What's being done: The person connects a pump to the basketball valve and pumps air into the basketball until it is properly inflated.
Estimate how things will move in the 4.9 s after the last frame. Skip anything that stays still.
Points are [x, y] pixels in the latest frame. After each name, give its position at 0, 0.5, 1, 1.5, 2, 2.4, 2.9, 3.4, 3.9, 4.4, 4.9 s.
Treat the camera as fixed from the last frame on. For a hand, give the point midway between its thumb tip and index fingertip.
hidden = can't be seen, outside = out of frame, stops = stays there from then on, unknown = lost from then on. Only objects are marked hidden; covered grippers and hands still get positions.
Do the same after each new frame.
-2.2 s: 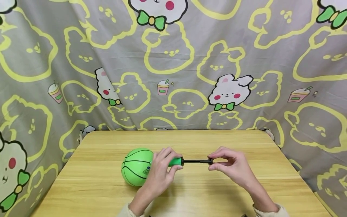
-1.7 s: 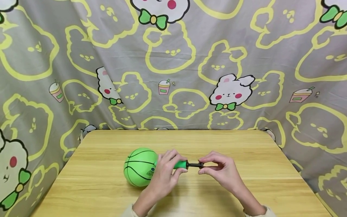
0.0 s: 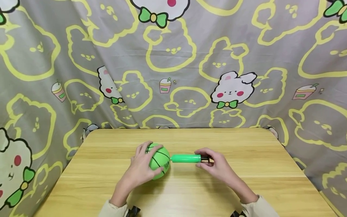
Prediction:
green and black hand pump: [190, 159] [189, 158] [189, 161] [190, 160] [191, 161] [192, 161] [193, 161] [194, 162] [194, 162] stops
right hand: [196, 160] [185, 162] [174, 162] [173, 163] [173, 163] [173, 163] [174, 163] [175, 164] [176, 164] stops

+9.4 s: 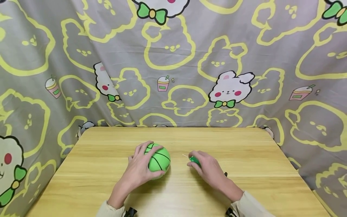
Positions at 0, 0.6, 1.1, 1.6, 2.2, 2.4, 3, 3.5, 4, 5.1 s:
small green basketball: [155, 161] [155, 161] [158, 163] [159, 163] [161, 161] [163, 161] [163, 161] [168, 158] stops
left hand: [164, 161] [163, 161] [163, 161] [162, 160] [163, 156] [164, 157] [166, 158] [167, 157] [168, 158] [171, 157]
right hand: [189, 163] [201, 158] [203, 159] [205, 161] stops

